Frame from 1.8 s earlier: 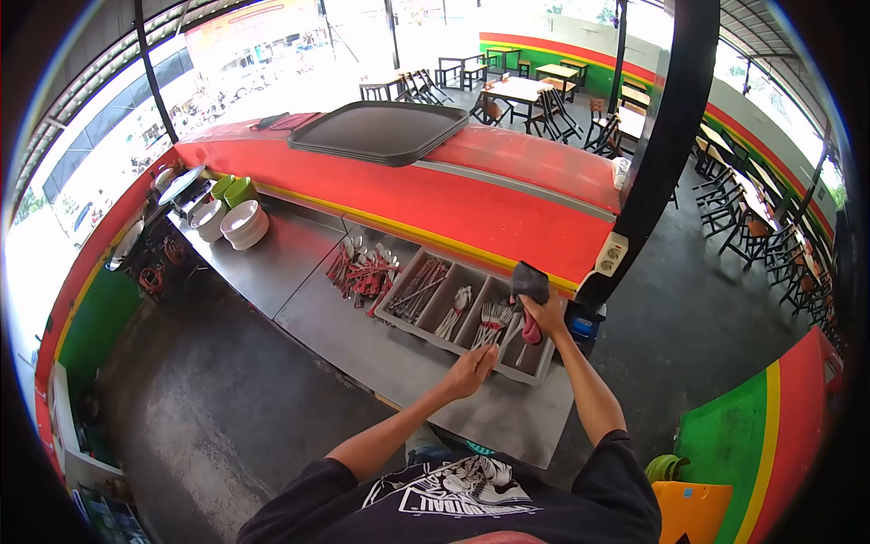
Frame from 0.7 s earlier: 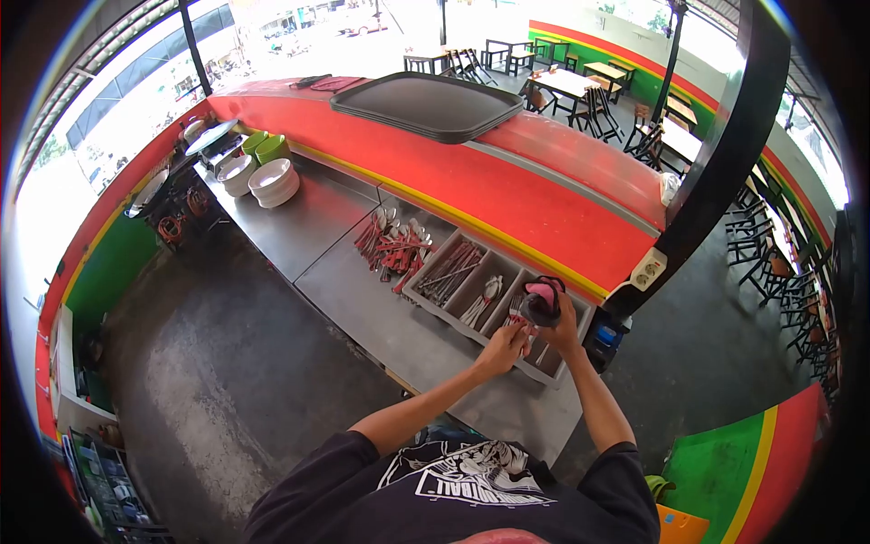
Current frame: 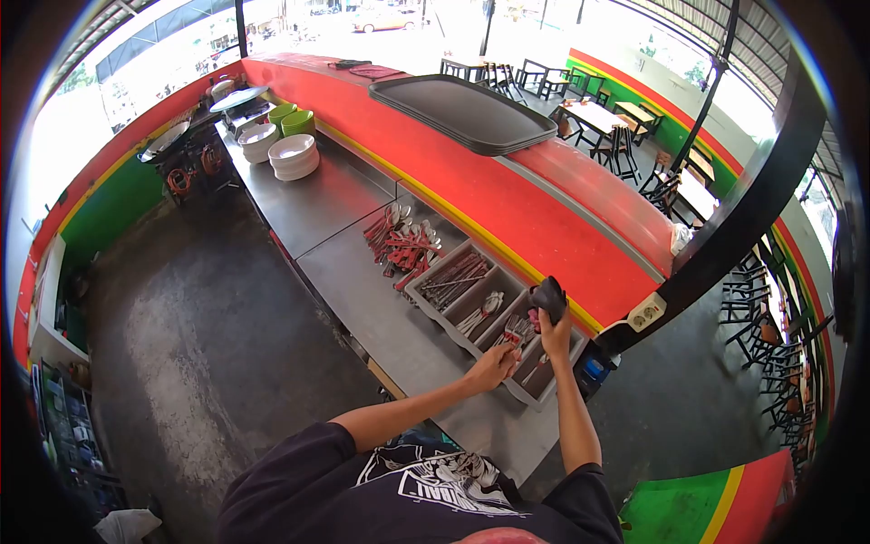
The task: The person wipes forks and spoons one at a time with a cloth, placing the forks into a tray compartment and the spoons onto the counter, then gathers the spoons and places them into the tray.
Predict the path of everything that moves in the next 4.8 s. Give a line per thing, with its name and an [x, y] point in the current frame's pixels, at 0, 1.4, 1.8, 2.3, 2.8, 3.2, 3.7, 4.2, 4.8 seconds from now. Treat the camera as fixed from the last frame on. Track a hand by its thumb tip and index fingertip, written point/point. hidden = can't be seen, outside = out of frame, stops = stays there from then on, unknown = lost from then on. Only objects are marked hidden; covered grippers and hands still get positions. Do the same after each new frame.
dark grey and pink cloth: [546, 299] [582, 312] [533, 342] [554, 330] [516, 342] [539, 325] [553, 324] [558, 326] [526, 332]
metal fork: [525, 341] [513, 332] [520, 367] [518, 359] [502, 361] [513, 348] [514, 340] [514, 332] hidden
left hand: [518, 352]/[517, 363] [511, 340]/[500, 363] [518, 365]/[508, 385] [501, 370]/[505, 387] [501, 365]/[495, 380] [509, 356]/[500, 372] [508, 343]/[501, 353] [512, 344]/[510, 342] [437, 271]/[435, 273]
right hand: [540, 309]/[554, 293] [567, 319]/[573, 307] [532, 354]/[538, 336] [550, 340]/[569, 327] [512, 354]/[522, 340] [537, 337]/[549, 324] [552, 332]/[568, 323] [553, 331]/[570, 324] [522, 333]/[534, 326]

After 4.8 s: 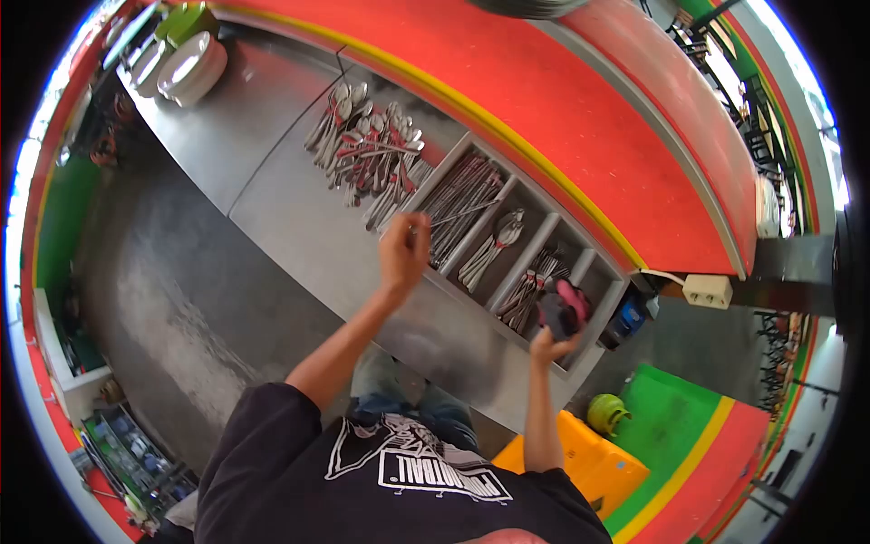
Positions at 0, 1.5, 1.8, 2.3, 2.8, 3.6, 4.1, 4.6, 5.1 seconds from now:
dark grey and pink cloth: [563, 309] [397, 231] [450, 283] [516, 281] [602, 259] [517, 201] [625, 215] [508, 278] [593, 277]
metal fork: hidden [389, 145] [465, 209] [531, 252] [533, 279] [490, 224] [515, 236] [532, 228] [542, 312]
left hand: [426, 225]/[422, 228] [353, 181]/[365, 196] [435, 231]/[439, 249] [489, 279]/[491, 279] [488, 294]/[485, 307] [475, 239]/[476, 248] [469, 242]/[463, 272] [500, 229]/[482, 274] [534, 308]/[498, 331]
right hand: [558, 313]/[574, 300] [392, 243]/[408, 226] [435, 301]/[459, 269] [494, 283]/[518, 280] [586, 256]/[605, 256] [497, 223]/[520, 198] [608, 213]/[630, 210] [483, 286]/[514, 279] [567, 292]/[597, 281]

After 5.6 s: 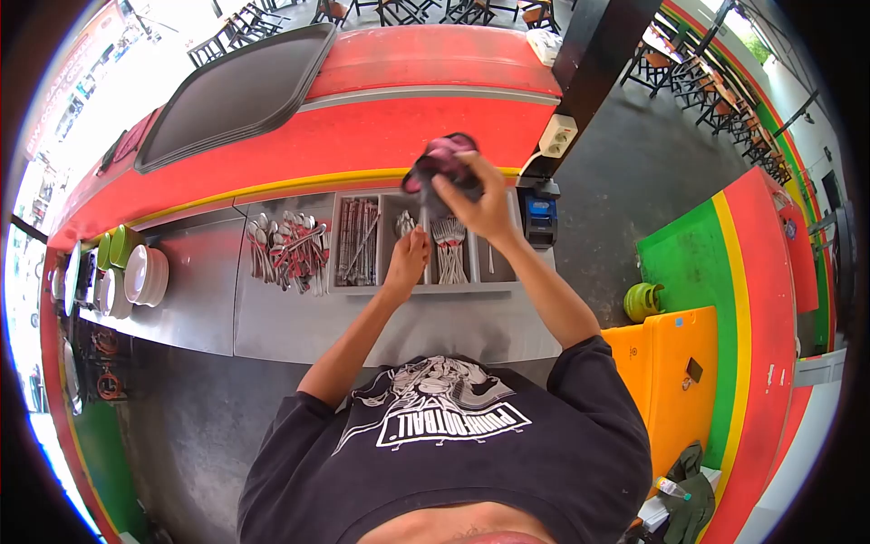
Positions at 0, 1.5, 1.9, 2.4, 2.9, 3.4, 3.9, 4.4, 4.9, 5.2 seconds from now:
dark grey and pink cloth: [443, 166] [471, 205] [468, 203] [395, 215] [365, 228] [322, 235] [394, 197] [485, 191] [500, 229] [533, 199]
metal fork: [420, 215] [443, 240] hidden hidden hidden hidden hidden hidden hidden hidden
metal fork: hidden hidden hidden hidden hidden [304, 238] [378, 226] [436, 225] [504, 271] [504, 245]
left hand: [423, 228]/[424, 247] [451, 260]/[446, 264] [431, 262]/[432, 261] [323, 274]/[315, 274] [328, 276]/[322, 279] [315, 245]/[316, 246] [385, 239]/[384, 252] [437, 251]/[439, 265] [502, 274]/[501, 289] [494, 273]/[494, 290]
right hand: [437, 182]/[447, 162] [461, 208]/[471, 199] [458, 208]/[468, 198] [393, 200]/[405, 196] [366, 214]/[373, 212] [319, 236]/[328, 224] [391, 216]/[396, 194] [483, 196]/[486, 183] [502, 248]/[506, 230] [538, 193]/[538, 188]

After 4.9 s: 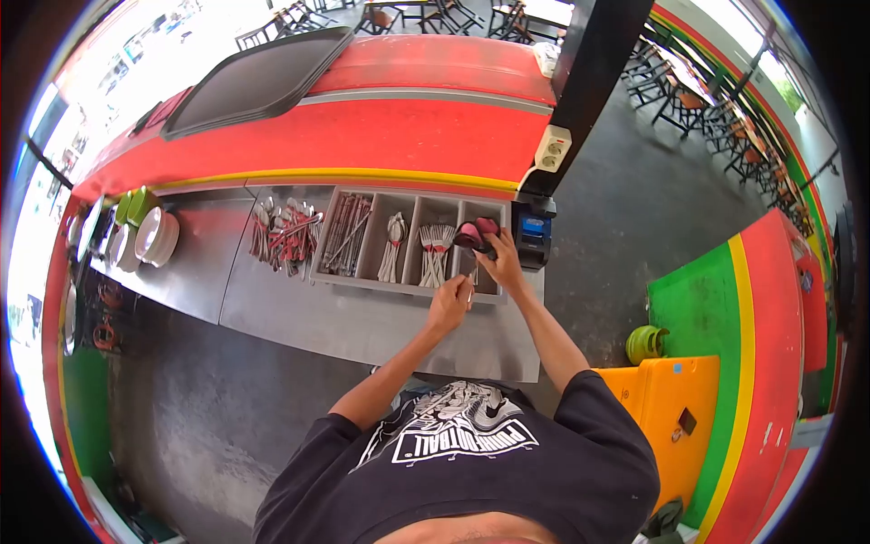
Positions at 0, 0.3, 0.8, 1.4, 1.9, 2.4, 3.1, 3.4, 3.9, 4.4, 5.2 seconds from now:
dark grey and pink cloth: [477, 234] [517, 209] [451, 244] [485, 205] [423, 272] [451, 227] [491, 207] [473, 245] [449, 277] [442, 264] [299, 245]
metal fork: [473, 276] [477, 249] [450, 251] [468, 260] [434, 237] [447, 266] [412, 252] [424, 253] [429, 249] hidden hidden
left hand: [470, 279]/[468, 295] [461, 276]/[461, 295] [451, 250]/[452, 271] [458, 287]/[454, 307] [435, 272]/[438, 282] [451, 275]/[448, 298] [414, 274]/[412, 291] [420, 271]/[424, 278] [432, 261]/[435, 265] [380, 265]/[387, 265] [307, 275]/[302, 267]
right hand: [477, 254]/[483, 236] [521, 202]/[524, 198] [452, 262]/[457, 239] [483, 204]/[493, 195] [434, 282]/[437, 257] [450, 247]/[458, 227] [490, 205]/[493, 196] [473, 239]/[476, 233] [448, 270]/[460, 261] [444, 254]/[448, 250] [298, 239]/[304, 232]

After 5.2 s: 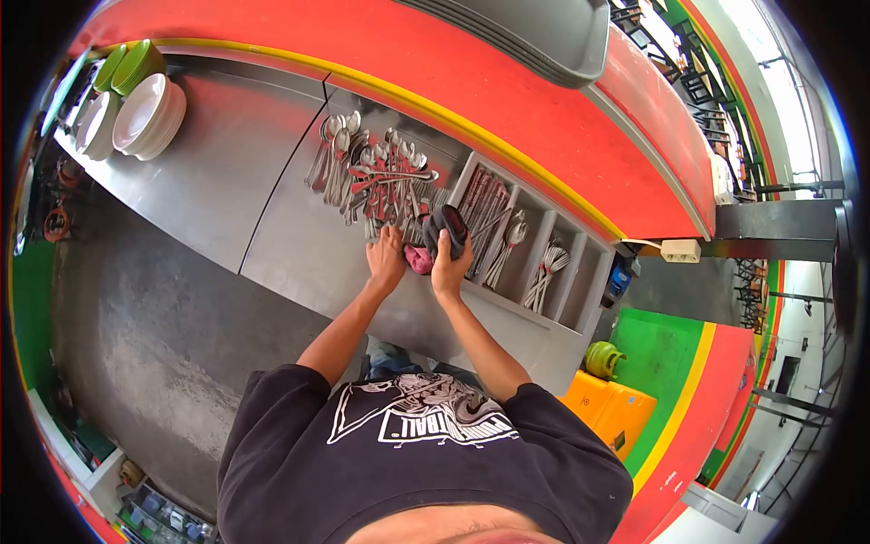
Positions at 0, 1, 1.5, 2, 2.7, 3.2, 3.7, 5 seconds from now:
dark grey and pink cloth: [439, 237] [532, 273] [612, 302] [668, 325] [624, 328] [662, 298] [608, 373] [615, 335]
metal fork: hidden [527, 236] [588, 320] [602, 334] [600, 349] [579, 307] [624, 338] [596, 351]
left hand: [399, 249]/[396, 236] [500, 275]/[508, 270] [581, 331]/[576, 338] [588, 359]/[589, 363] [597, 360]/[595, 361] [566, 334]/[554, 340] [605, 360]/[593, 372] [593, 362]/[584, 368]
right hand: [445, 232]/[447, 219] [529, 290]/[537, 268] [607, 319]/[617, 303] [669, 334]/[673, 318] [617, 341]/[629, 332] [657, 307]/[668, 298] [601, 381]/[615, 376] [606, 343]/[620, 336]

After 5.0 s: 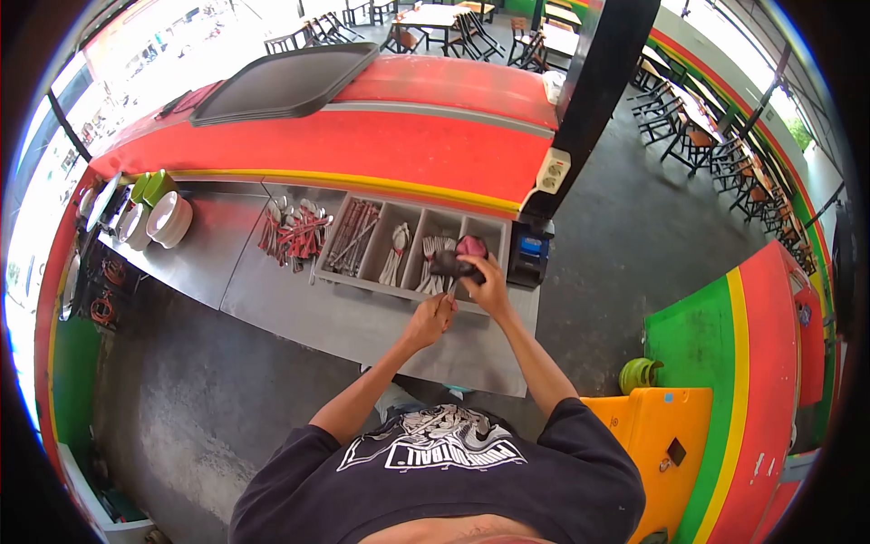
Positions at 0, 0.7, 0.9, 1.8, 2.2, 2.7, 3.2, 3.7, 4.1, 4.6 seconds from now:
dark grey and pink cloth: [461, 261] [466, 268] [454, 270] [377, 267] [339, 261] [355, 257] [359, 243] [377, 244] [442, 212] [458, 240]
metal fork: [450, 286] [430, 264] [426, 257] hidden hidden hidden hidden hidden hidden hidden
metal fork: hidden hidden hidden hidden hidden [322, 246] [313, 216] [393, 221] [422, 251] [457, 226]
left hand: [449, 298]/[452, 313] [424, 276]/[425, 286] [424, 268]/[421, 269] [310, 250]/[310, 251] [324, 267]/[316, 264] [317, 259]/[316, 270] [311, 234]/[316, 247] [373, 255]/[373, 265] [416, 264]/[417, 280] [451, 265]/[457, 271]
right hand: [464, 277]/[463, 258] [465, 269]/[471, 266] [448, 274]/[457, 270] [374, 266]/[384, 266] [339, 259]/[347, 257] [355, 255]/[362, 254] [360, 242]/[369, 242] [371, 251]/[380, 239] [438, 223]/[444, 209] [456, 256]/[462, 237]

